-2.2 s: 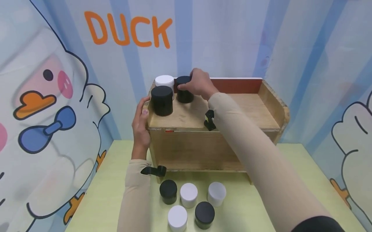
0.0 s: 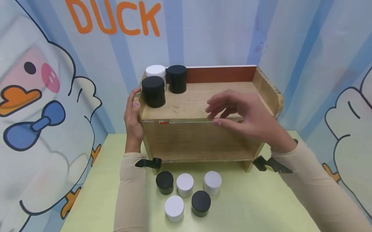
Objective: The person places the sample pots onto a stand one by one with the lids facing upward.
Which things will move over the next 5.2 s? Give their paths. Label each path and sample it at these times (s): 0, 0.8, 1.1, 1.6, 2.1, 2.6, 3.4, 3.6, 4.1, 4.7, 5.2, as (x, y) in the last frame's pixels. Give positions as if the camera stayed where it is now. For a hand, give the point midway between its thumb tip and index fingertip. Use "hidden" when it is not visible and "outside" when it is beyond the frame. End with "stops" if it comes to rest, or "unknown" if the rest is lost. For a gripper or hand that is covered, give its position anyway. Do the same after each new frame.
white sample pot: (213, 182) (213, 182) (213, 182) (213, 182) (212, 182) (212, 182) (213, 181) (213, 180) (212, 176) (212, 168) (212, 163)
right hand: (209, 115) (209, 156) (208, 164) (209, 172) (208, 175) (208, 175) (208, 173) (208, 172) (207, 168) (207, 161) (207, 156)

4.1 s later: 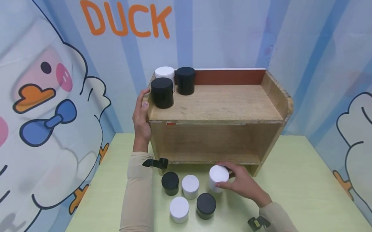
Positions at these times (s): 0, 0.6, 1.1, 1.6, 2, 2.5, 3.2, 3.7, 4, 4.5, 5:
white sample pot: (219, 179) (219, 170) (219, 165) (219, 162) (218, 160) (216, 154) (209, 137) (202, 122) (198, 107) (195, 95) (189, 92)
right hand: (213, 170) (213, 163) (214, 158) (213, 155) (213, 153) (211, 147) (204, 131) (198, 116) (195, 103) (191, 91) (186, 87)

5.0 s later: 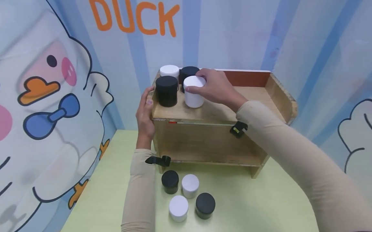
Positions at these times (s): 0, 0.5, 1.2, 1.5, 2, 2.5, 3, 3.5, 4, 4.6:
right hand: (191, 86) (188, 86) (190, 85) (191, 80) (205, 68) (211, 106) (209, 152) (202, 178) (200, 190) (199, 196)

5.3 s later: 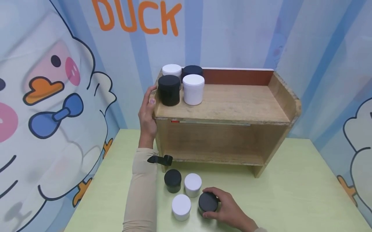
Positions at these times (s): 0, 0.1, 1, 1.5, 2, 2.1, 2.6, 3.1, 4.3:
black sample pot: (208, 204) (208, 204) (209, 203) (210, 201) (212, 198) (211, 197) (212, 195) (212, 193) (214, 183)

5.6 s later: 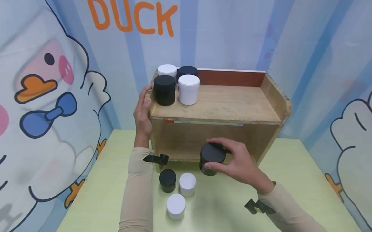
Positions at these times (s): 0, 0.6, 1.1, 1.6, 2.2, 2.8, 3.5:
black sample pot: (212, 159) (210, 153) (214, 139) (219, 120) (219, 98) (215, 84) (211, 81)
right hand: (204, 151) (203, 146) (207, 133) (212, 114) (212, 92) (208, 78) (207, 75)

